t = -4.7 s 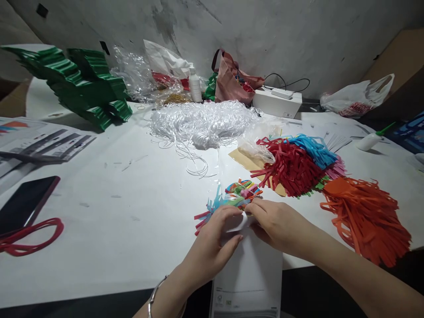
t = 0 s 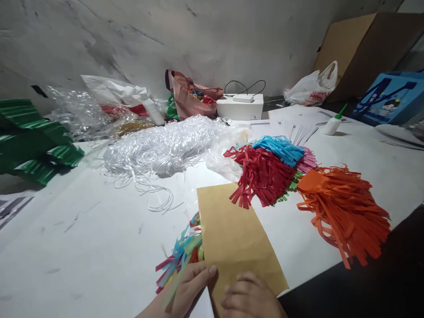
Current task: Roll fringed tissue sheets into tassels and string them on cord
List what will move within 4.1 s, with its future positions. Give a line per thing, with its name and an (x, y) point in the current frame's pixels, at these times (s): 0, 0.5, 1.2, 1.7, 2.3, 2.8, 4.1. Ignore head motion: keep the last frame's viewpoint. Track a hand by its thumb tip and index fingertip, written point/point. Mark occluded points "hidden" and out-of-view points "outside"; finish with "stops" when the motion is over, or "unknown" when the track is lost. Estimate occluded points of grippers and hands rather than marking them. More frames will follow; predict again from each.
white printed packaging box: (202, 307) (200, 311) (201, 310) (202, 309) outside hidden outside
yellow sticker backing sheet: (237, 247) (224, 245) (227, 245) (229, 243) (228, 251) (212, 279) (212, 279)
left hand: (219, 266)/(219, 287) (216, 271)/(230, 265) (222, 264)/(230, 276) (222, 263)/(234, 268) (210, 261)/(208, 286) outside (117, 275)/outside

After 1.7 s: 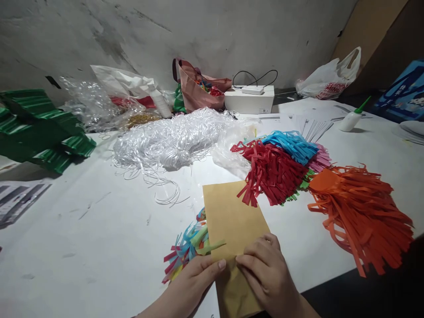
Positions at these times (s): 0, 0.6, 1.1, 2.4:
white printed packaging box: (209, 307) outside hidden outside
yellow sticker backing sheet: (237, 243) (236, 250) (221, 280) (221, 280)
left hand: (230, 262)/(241, 266) (217, 259)/(215, 282) outside (126, 269)/(97, 316)
right hand: (246, 259)/(238, 264) (276, 282)/(273, 289) outside (158, 309)/outside

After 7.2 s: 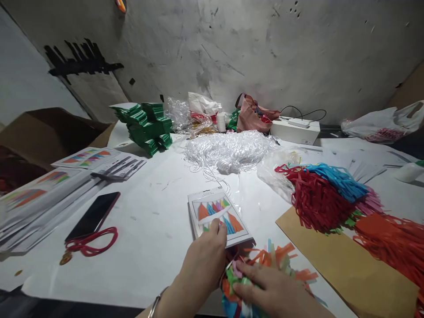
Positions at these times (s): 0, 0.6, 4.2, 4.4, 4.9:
white printed packaging box: (217, 219) (217, 224) (259, 284) (266, 285) (273, 292)
left hand: (213, 254)/(222, 233) (221, 248)/(230, 238) unknown
right hand: (255, 293)/(233, 285) (243, 275)/(232, 262) (290, 289)/(293, 265) (300, 316)/(303, 278) (302, 273)/(303, 255)

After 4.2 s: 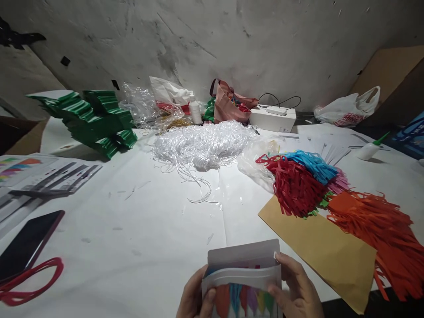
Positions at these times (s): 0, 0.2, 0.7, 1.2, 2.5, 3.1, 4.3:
white printed packaging box: (242, 287) (249, 290) (255, 299) (257, 304) (257, 308) (261, 310) (280, 312)
right hand: (273, 286)/(276, 259) (284, 314)/(286, 273) (284, 270)/(284, 249) (271, 285)/(272, 281) (269, 278)/(251, 260) (262, 283)/(247, 275) (276, 279)/(269, 283)

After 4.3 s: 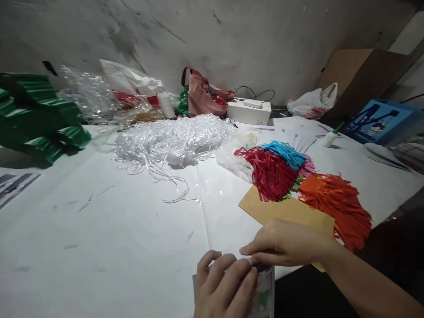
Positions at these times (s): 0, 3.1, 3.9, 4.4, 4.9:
white printed packaging box: (255, 292) (173, 224) (223, 244) (218, 241) (212, 236)
yellow sticker backing sheet: (288, 219) (283, 222) (276, 232) (276, 224) (271, 222)
left hand: (248, 273)/(253, 276) (170, 191)/(169, 204) (236, 216)/(233, 218) (238, 215)/(239, 219) (235, 204)/(229, 217)
right hand: (252, 263)/(246, 268) (278, 220)/(285, 204) (271, 240)/(280, 219) (240, 207)/(233, 203) (236, 206)/(230, 207)

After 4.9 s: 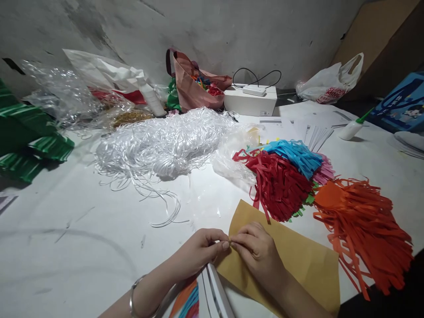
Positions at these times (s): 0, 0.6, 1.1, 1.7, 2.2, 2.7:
white printed packaging box: (202, 297) (201, 299) (200, 297) outside outside outside
yellow sticker backing sheet: (282, 261) (282, 262) (281, 260) (289, 271) stops
left hand: (233, 243)/(227, 256) (230, 241)/(216, 257) (224, 237)/(214, 253) (202, 238)/(203, 252) (200, 252)/(201, 264) (195, 264)/(200, 269)
right hand: (235, 240)/(228, 242) (234, 244)/(229, 248) (239, 248)/(234, 258) (217, 297)/(220, 293) (212, 297)/(211, 302) (222, 316)/(219, 302)

